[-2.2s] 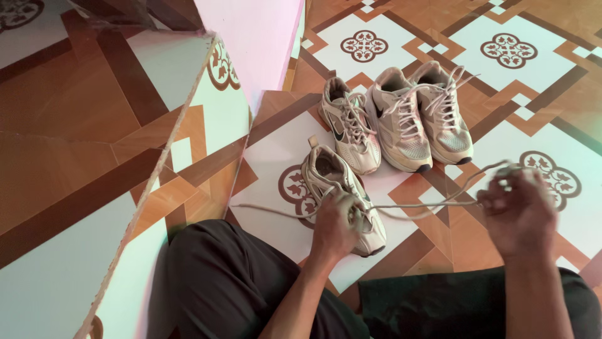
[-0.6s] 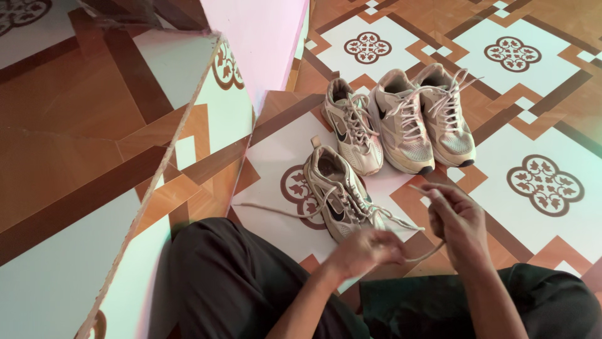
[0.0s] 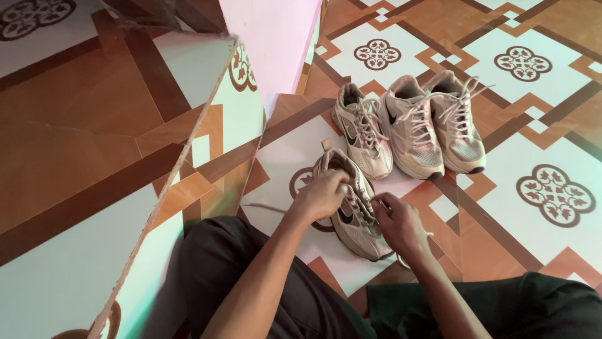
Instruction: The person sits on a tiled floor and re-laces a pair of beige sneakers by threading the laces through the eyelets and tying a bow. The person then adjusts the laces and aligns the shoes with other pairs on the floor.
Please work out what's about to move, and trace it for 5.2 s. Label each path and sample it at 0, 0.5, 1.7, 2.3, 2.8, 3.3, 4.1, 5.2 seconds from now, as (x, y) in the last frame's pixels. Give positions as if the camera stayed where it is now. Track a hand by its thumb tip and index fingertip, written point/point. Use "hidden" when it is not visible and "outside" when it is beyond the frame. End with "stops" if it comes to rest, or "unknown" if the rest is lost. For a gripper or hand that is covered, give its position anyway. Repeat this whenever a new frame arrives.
beige sneaker with black swoosh: (351, 205) (348, 199) (352, 205) (348, 188) (356, 194) stops
beige shoelace: (367, 209) (354, 197) (385, 215) (378, 200) (393, 199) (387, 209) (384, 205) (389, 204)
left hand: (343, 187)/(345, 181) (344, 185)/(345, 183) (344, 185)/(346, 187) (375, 237)/(366, 213) (385, 242)/(372, 221) (373, 220)/(356, 205) (371, 213)/(358, 192) (375, 227)/(372, 204)
right hand: (374, 202)/(374, 200) (355, 192)/(353, 192) (403, 185)/(396, 183) (382, 208)/(382, 201) (405, 183)/(407, 180) (425, 187)/(420, 173) (393, 202)/(395, 195) (399, 206)/(400, 202)

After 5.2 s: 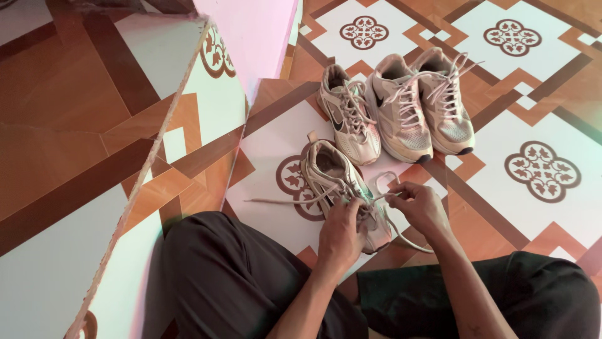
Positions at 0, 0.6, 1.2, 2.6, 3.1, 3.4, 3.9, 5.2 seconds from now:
beige sneaker with black swoosh: (340, 189) (342, 191) (339, 196) (338, 197) (337, 197) (340, 197) (345, 204) (342, 208)
beige shoelace: (379, 198) (376, 198) (373, 213) (368, 215) (366, 217) (363, 224) (310, 201) (329, 214)
left hand: (366, 224)/(362, 200) (363, 222)/(353, 212) (356, 225)/(353, 219) (350, 224)/(355, 220) (361, 223)/(355, 221) (352, 218)/(348, 216) (218, 143)/(226, 147) (285, 174)/(283, 175)
right hand: (389, 200)/(390, 196) (382, 210)/(380, 203) (373, 228)/(375, 220) (369, 236)/(369, 229) (370, 232)/(370, 226) (364, 232)/(379, 219) (368, 232)/(381, 222) (367, 238)/(375, 227)

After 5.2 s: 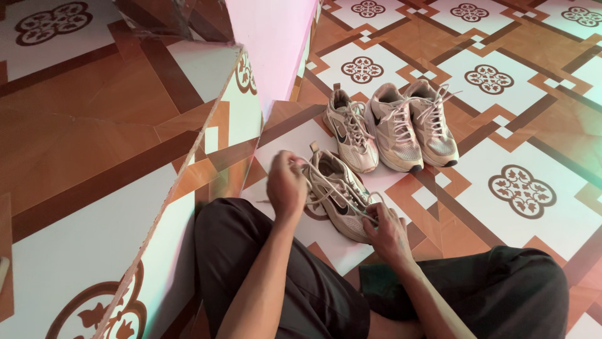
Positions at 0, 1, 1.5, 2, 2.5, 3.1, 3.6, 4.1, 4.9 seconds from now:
beige sneaker with black swoosh: (343, 196) (342, 189) (344, 193) (342, 192) (342, 191) (341, 188) (339, 189) (343, 189) (345, 178)
beige shoelace: (334, 193) (352, 197) (350, 193) (338, 189) (327, 188) (342, 189) (331, 192) (344, 189) (359, 184)
left hand: (299, 162)/(297, 162) (358, 204)/(350, 208) (333, 183)/(329, 187) (320, 169)/(316, 172) (294, 167)/(297, 174) (344, 192)/(337, 198) (298, 168)/(310, 179) (331, 164)/(341, 166) (352, 182)/(354, 180)
right hand: (363, 220)/(370, 211) (366, 220)/(363, 209) (363, 218)/(382, 191) (360, 218)/(365, 199) (358, 215)/(367, 201) (360, 215)/(366, 193) (361, 214)/(367, 193) (363, 213)/(370, 195) (361, 193)/(367, 185)

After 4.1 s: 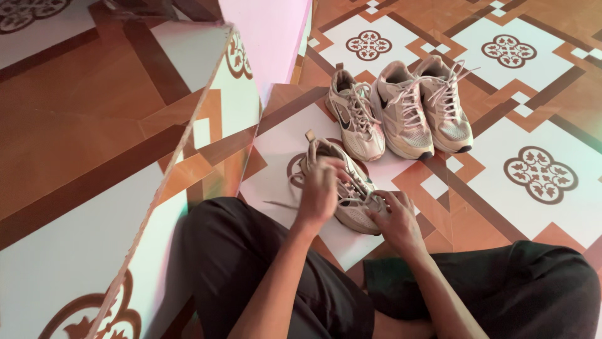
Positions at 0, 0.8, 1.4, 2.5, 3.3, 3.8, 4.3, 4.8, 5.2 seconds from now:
beige sneaker with black swoosh: (346, 187) (348, 175) (340, 175) (347, 184) stops
beige shoelace: (346, 190) (362, 186) (364, 184) (366, 184) (412, 180) (378, 186) (355, 181) (382, 176) (421, 177)
left hand: (332, 163)/(342, 164) (356, 180)/(358, 177) (354, 179)/(359, 177) (349, 163)/(337, 162) (339, 157)/(331, 159) (345, 161)/(333, 162) (338, 162)/(332, 163) (335, 160)/(331, 159) (335, 162)/(331, 157)
right hand: (368, 213)/(375, 193) (366, 191)/(373, 182) (365, 188)/(370, 182) (380, 188)/(383, 190) (531, 184)/(528, 180) (412, 165)/(412, 163) (361, 178)/(368, 180) (415, 164)/(417, 169) (507, 167)/(500, 174)

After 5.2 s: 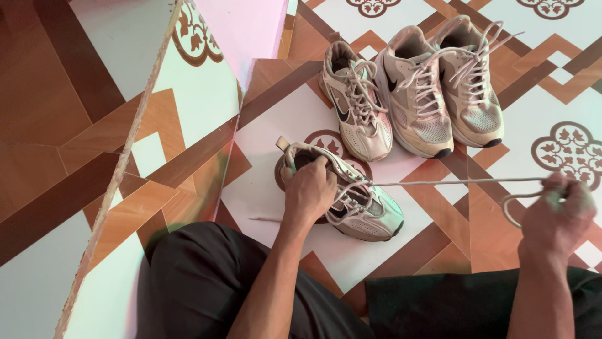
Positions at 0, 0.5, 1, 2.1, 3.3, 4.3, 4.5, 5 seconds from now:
beige sneaker with black swoosh: (344, 195) (345, 195) (342, 193) (342, 195) (334, 185) stops
beige shoelace: (437, 183) (432, 185) (425, 186) (406, 182) (415, 198) stops
left hand: (330, 172)/(325, 164) (330, 172)/(325, 170) (332, 169)/(326, 170) (327, 173)/(326, 163) (346, 204)/(348, 198) stops
right hand: (553, 177)/(541, 184) (505, 174)/(518, 172) (366, 193)/(373, 190) (447, 180)/(453, 182) (359, 210)/(359, 200) (365, 208)/(366, 199) (364, 207)/(364, 200) (359, 203)/(361, 197)

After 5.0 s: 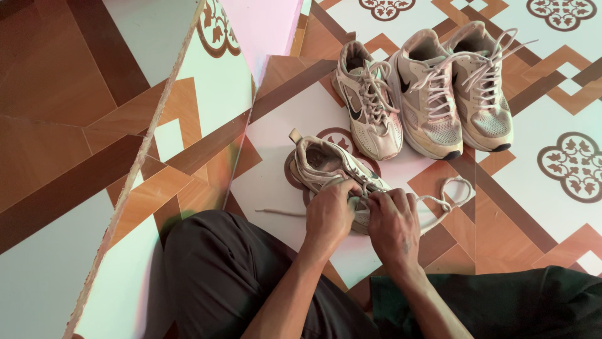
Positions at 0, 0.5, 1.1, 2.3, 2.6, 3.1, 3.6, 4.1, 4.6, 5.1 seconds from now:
beige shoelace: (425, 198) (426, 200) (326, 173) (312, 173) (328, 181) (365, 191) (346, 194) (335, 191) stops
left hand: (353, 202)/(356, 193) (349, 202)/(353, 192) (279, 142)/(276, 144) (253, 148)/(251, 147) (294, 157)/(283, 147) (346, 206)/(353, 192) (327, 179)/(323, 165) (317, 158)/(313, 156) (316, 165)/(312, 158) (304, 163)/(303, 163)
right hand: (369, 201)/(371, 195) (364, 203)/(371, 197) (362, 208)/(372, 196) (369, 209)/(376, 197) (373, 208)/(403, 177) (392, 203)/(398, 184) (372, 205)/(388, 186) (343, 230)/(369, 184) (349, 226)/(383, 183) (364, 226)/(396, 183)

